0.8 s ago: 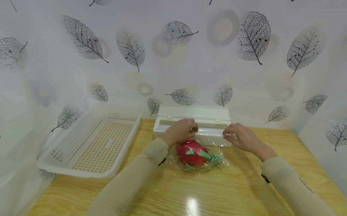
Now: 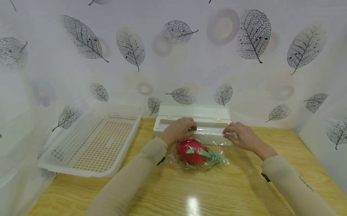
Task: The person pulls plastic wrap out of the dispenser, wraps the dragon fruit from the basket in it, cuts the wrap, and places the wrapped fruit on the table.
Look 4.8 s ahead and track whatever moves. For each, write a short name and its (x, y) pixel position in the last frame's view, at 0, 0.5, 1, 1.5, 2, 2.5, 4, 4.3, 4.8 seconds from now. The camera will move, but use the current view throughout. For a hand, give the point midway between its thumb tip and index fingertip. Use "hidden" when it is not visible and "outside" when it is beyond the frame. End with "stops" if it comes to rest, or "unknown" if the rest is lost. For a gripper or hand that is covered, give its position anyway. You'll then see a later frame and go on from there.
left hand: (196, 132) (194, 132) (193, 132) (192, 132) (191, 132) (190, 132) (188, 132) stops

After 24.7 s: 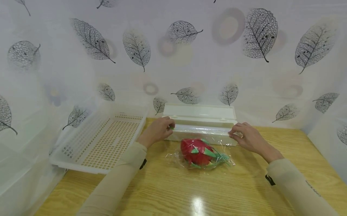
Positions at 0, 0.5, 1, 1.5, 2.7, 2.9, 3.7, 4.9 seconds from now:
left hand: (172, 130) (172, 130) (172, 130) (171, 130) (170, 129) (169, 129) (166, 129) (164, 129)

